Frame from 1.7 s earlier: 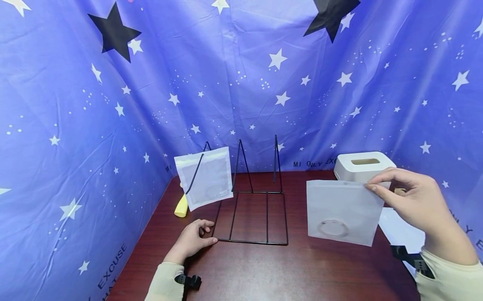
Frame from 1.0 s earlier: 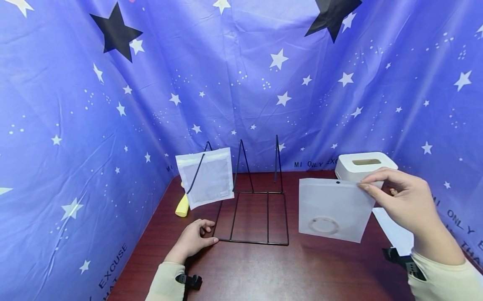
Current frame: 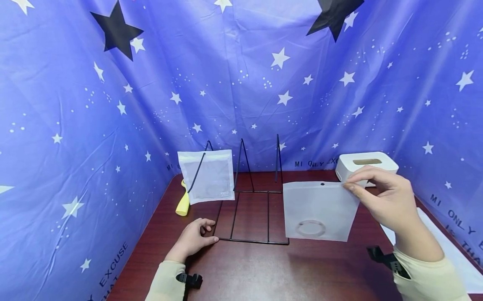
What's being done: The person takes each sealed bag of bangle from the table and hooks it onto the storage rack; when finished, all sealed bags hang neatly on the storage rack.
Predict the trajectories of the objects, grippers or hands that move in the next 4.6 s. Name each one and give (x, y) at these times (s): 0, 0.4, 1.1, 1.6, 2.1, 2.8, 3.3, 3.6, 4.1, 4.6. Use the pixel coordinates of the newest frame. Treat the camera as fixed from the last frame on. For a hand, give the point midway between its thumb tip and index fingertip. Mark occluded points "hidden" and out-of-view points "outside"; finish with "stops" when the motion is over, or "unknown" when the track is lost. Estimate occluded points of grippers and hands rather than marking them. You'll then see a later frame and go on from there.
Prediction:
sealed bag with thin pink bangle: (320, 211) (308, 213) (290, 211) (280, 208) (269, 213) (261, 214) (255, 217) (254, 218) (251, 215) (248, 215)
left hand: (219, 233) (219, 233) (219, 233) (218, 233) (219, 232) (230, 231) (238, 237) (237, 238) (234, 236) (231, 235)
right hand: (354, 186) (340, 186) (320, 184) (308, 182) (295, 187) (284, 189) (278, 192) (276, 194) (274, 198) (274, 200)

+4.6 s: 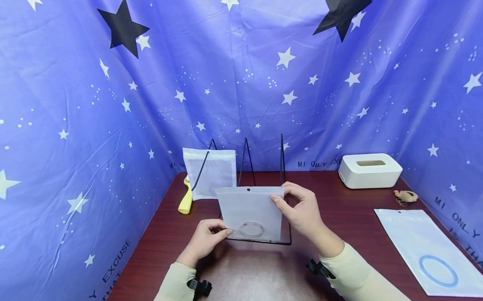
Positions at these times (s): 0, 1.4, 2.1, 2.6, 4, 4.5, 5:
sealed bag with thin pink bangle: (251, 214) (240, 209) (242, 200) (243, 193) (246, 176) stops
left hand: (234, 234) (224, 228) (226, 222) (226, 215) (230, 197) (230, 193) (230, 193)
right hand: (278, 200) (269, 194) (271, 188) (270, 180) (267, 156) stops

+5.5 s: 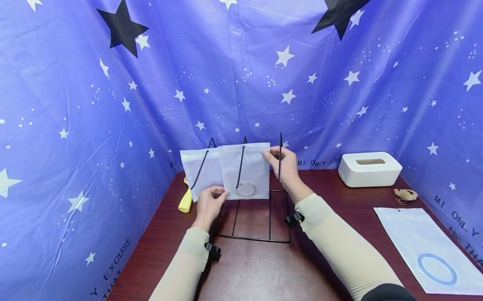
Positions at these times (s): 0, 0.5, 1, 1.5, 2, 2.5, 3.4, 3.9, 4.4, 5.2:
left hand: (230, 192) (230, 192) (229, 193) (226, 196) (223, 206) (220, 218) (222, 227) stops
right hand: (268, 152) (269, 152) (271, 151) (279, 155) (304, 169) (317, 176) (344, 177) (376, 183) (404, 191) (419, 205)

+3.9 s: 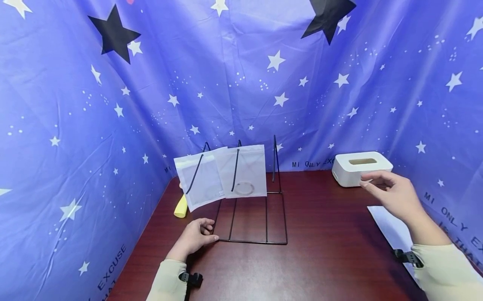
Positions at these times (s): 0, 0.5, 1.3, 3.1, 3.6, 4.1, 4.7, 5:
right hand: (368, 181) (395, 188) (410, 202) unknown

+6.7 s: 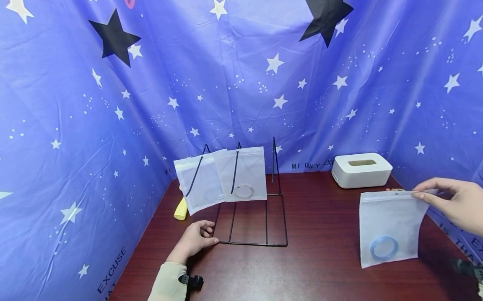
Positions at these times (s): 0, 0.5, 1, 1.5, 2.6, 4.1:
sealed bag with blue bangle: (390, 227) (383, 212) (371, 213) (357, 205) (339, 203) (304, 207)
left hand: (219, 235) (219, 235) (219, 235) (219, 234) (219, 233) (247, 228)
right hand: (422, 192) (417, 187) (400, 184) (388, 176) (370, 172) (331, 177)

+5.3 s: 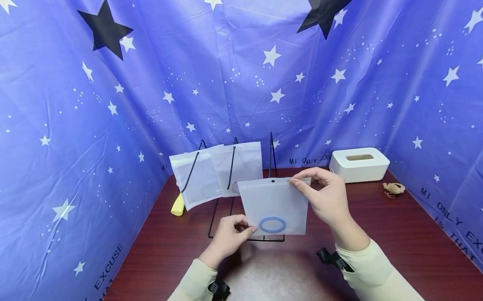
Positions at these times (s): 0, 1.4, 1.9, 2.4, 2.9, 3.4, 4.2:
sealed bag with blue bangle: (274, 207) (269, 191) (269, 181) (269, 174) (270, 171) stops
left hand: (258, 231) (252, 215) (251, 203) (251, 196) (252, 191) stops
right hand: (297, 180) (292, 168) (290, 159) (288, 150) (289, 144) stops

